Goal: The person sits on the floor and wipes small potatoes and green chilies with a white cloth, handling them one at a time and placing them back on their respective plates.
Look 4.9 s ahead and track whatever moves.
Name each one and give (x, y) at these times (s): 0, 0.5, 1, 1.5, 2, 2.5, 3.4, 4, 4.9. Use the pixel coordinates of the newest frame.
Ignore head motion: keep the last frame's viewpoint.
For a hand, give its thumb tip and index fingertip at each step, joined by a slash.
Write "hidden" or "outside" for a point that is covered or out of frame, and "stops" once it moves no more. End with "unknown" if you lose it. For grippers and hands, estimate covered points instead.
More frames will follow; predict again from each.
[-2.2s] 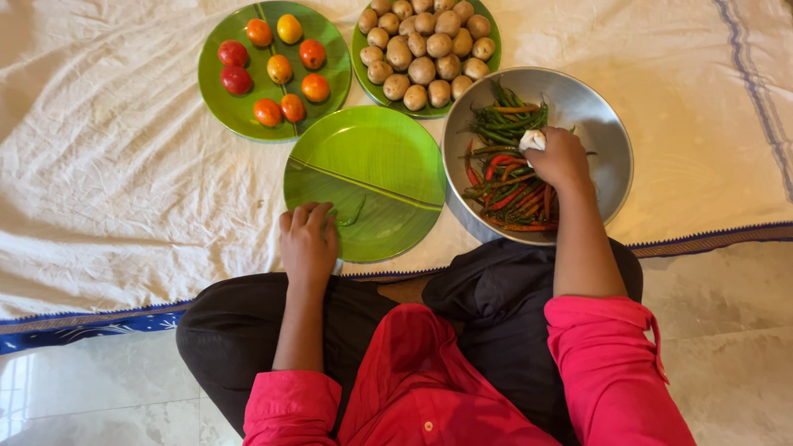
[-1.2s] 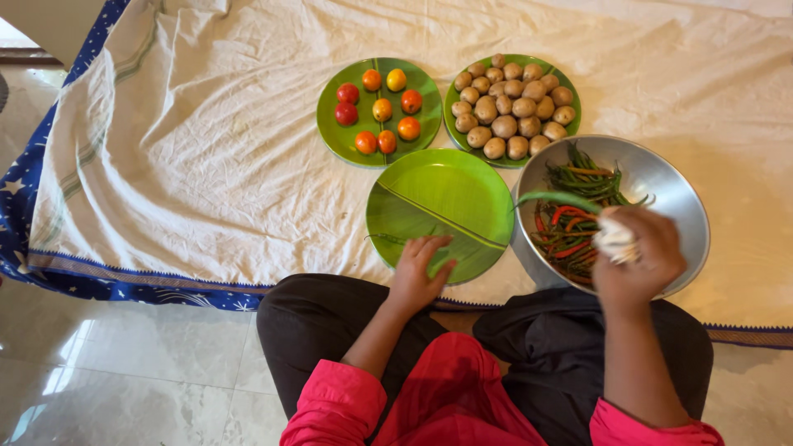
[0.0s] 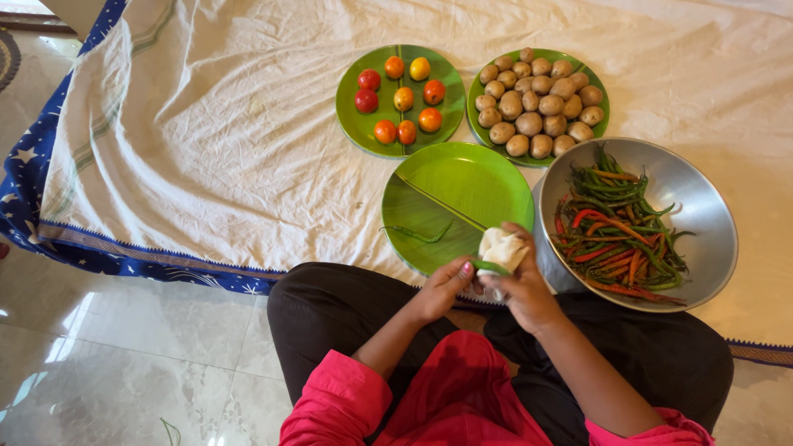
white cloth: (501, 250) (488, 272) (515, 258) (596, 236) (517, 248) (498, 276) (532, 265) (545, 242) (478, 279)
long green chili: (489, 266) (498, 285) (488, 255) (473, 234) (461, 236) (491, 261) (494, 272) (489, 268) (485, 300)
left hand: (466, 263)/(483, 269) (469, 274)/(484, 277) (469, 263)/(470, 275) (440, 239)/(450, 236) (449, 248)/(466, 265) (472, 282)/(479, 301) (468, 270)/(471, 284) (453, 255)/(463, 258) (460, 254)/(449, 248)
right hand: (487, 280)/(508, 228) (469, 286)/(466, 266) (496, 257)/(497, 249) (578, 226)/(576, 216) (501, 257)/(504, 228) (478, 278)/(471, 271) (530, 251)/(522, 253) (540, 239)/(531, 230) (470, 266)/(463, 274)

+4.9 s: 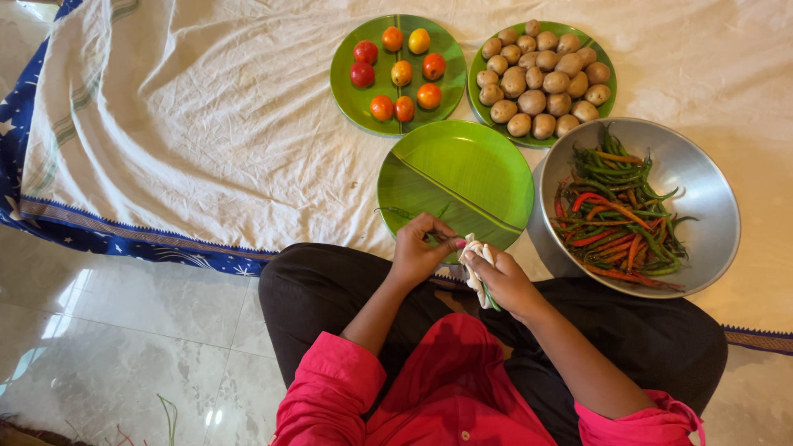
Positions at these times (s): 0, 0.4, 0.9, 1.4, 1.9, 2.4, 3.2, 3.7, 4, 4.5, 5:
white cloth: (477, 266) (470, 277) (465, 281) (467, 278) (491, 272) (476, 283) (485, 265) (495, 253) (503, 247) (641, 215) (739, 217)
long green chili: (484, 287) (450, 237) (441, 235) (441, 232) (466, 251) (466, 305) (454, 231) (464, 236) (441, 218) (416, 200) (418, 202)
left hand: (461, 241)/(449, 234) (436, 216)/(425, 212) (421, 210)/(414, 201) (409, 206)/(406, 198) (441, 231)/(441, 216) (466, 257)/(468, 239) (421, 212)/(408, 202) (446, 229)/(435, 200) (419, 212)/(409, 181) (395, 191)/(389, 180) (399, 202)/(385, 196)
right hand: (470, 253)/(462, 261) (462, 261)/(455, 269) (456, 268)/(446, 274) (458, 274)/(453, 272) (484, 265)/(472, 263) (473, 259)/(462, 270) (477, 253)/(472, 263) (493, 258)/(491, 242) (501, 253)/(501, 240) (636, 199)/(631, 199) (738, 196)/(744, 197)

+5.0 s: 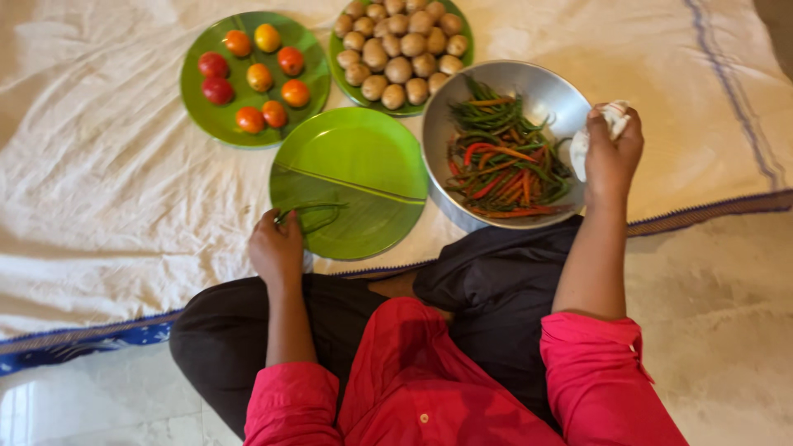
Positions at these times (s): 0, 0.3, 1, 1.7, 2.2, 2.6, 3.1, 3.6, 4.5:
white cloth: (598, 131) (573, 126) (484, 126) (503, 152) (391, 234) (385, 243) (389, 240) (382, 231) (376, 269)
long green chili: (312, 207) (316, 207) (318, 205) (298, 215) stops
slender green chili: hidden hidden hidden (483, 122) (362, 226) (364, 240) (381, 258) (399, 278) (341, 236)
left hand: (292, 213)/(277, 211) (294, 216)/(280, 212) (318, 214)/(310, 203) (334, 213)/(325, 200) (347, 226)/(354, 228) (356, 228)/(361, 223) (371, 241)/(375, 227) (365, 237)/(365, 230) (314, 220)/(318, 219)
right hand: (592, 112)/(598, 111) (562, 123)/(574, 111) (482, 138)/(485, 114) (482, 146)/(479, 145) (375, 237)/(379, 233) (370, 243)/(375, 239) (380, 231)/(374, 224) (372, 231)/(365, 237) (354, 256)/(358, 267)

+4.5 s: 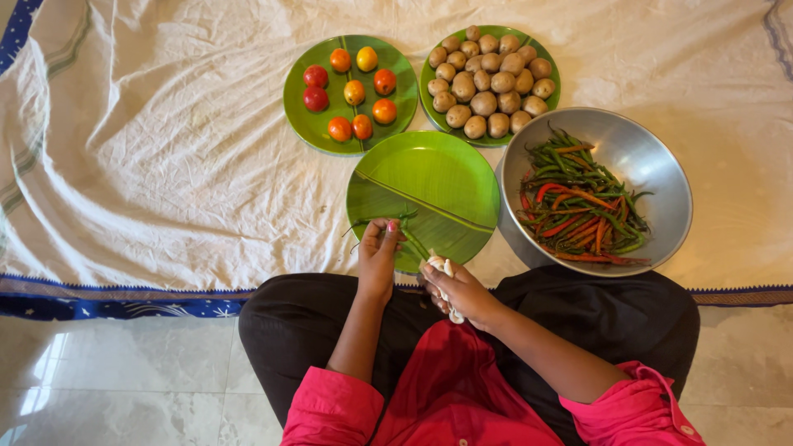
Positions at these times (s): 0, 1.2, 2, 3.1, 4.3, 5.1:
white cloth: (445, 282) (439, 277) (451, 258) (450, 261) (451, 252) (453, 253)
slender green chili: (416, 245) (417, 252) (436, 253) (375, 239) (426, 239) (429, 241)
left hand: (394, 226)/(397, 226) (402, 231)/(395, 236) (439, 261)/(443, 256) (344, 218)/(354, 216) (413, 242)/(413, 235) (415, 232)/(407, 231)
right hand: (426, 266)/(427, 278) (429, 261)/(424, 269) (450, 249)/(437, 239) (442, 257)/(435, 259) (447, 263)/(447, 247) (460, 259)/(451, 241)

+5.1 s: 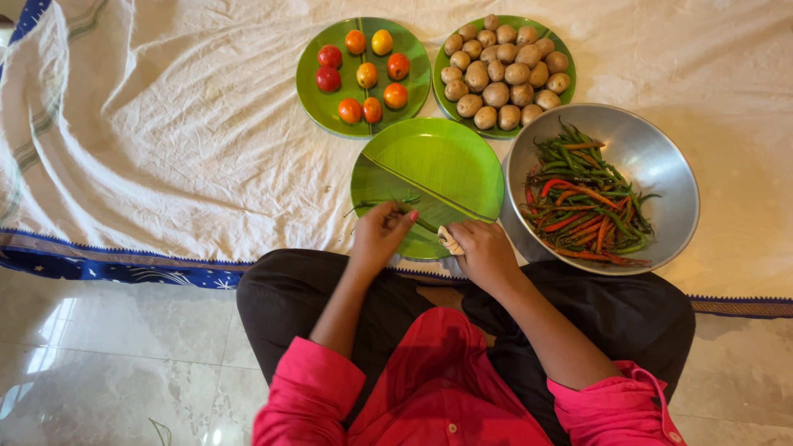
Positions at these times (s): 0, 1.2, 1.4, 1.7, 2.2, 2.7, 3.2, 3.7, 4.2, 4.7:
white cloth: (451, 240) (453, 235) (458, 233) (497, 211) (697, 185) (640, 182) (662, 175) (654, 185) (526, 211) (516, 215)
slender green chili: (426, 225) (384, 180) (382, 187) stops
curved green chili: hidden hidden hidden hidden hidden hidden (613, 178) (592, 167) (469, 210) (441, 214)
left hand: (414, 217)/(406, 215) (361, 182)/(356, 176) (359, 184)/(356, 178) (359, 185)/(356, 179) (359, 187)/(355, 179) (362, 188)/(355, 175) (371, 187)/(366, 176) (390, 188)/(388, 178) (445, 229)/(449, 225) (423, 212)/(426, 204)
right hand: (457, 246)/(449, 228) (453, 242)/(450, 223) (455, 241)/(453, 219) (490, 220)/(494, 203) (683, 169)/(685, 167) (629, 185)/(641, 174) (642, 164)/(653, 158) (647, 166)/(655, 163) (513, 201)/(516, 194) (505, 212)/(496, 197)

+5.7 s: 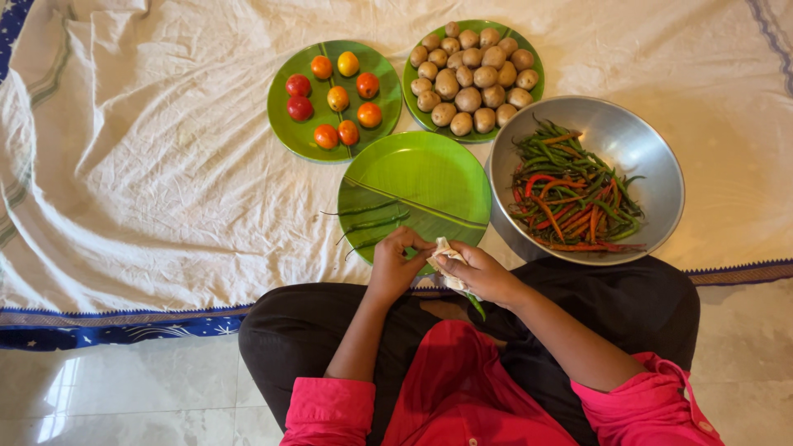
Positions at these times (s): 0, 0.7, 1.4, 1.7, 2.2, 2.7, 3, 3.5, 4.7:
white cloth: (449, 261) (442, 259) (459, 256) (459, 265) (502, 227) (468, 228) (457, 227) (449, 227) (438, 232)
curved green chili: (471, 297) (422, 239) (422, 229) (423, 236) (419, 208) (427, 213) (429, 209) (406, 201) (421, 207)
left hand: (430, 250)/(425, 245) (407, 229)/(391, 240) (400, 233)/(386, 230) (405, 236)/(399, 226) (402, 233)/(402, 229) (427, 251)/(438, 248) (430, 251)/(440, 253) (417, 240)/(428, 240) (427, 246)/(436, 247)
right hand: (441, 258)/(432, 259) (435, 249)/(428, 264) (452, 251)/(445, 255) (450, 263)/(454, 265) (497, 219)/(487, 225) (472, 239)/(463, 207) (465, 245)/(452, 216) (465, 236)/(453, 211) (448, 241)/(438, 224)

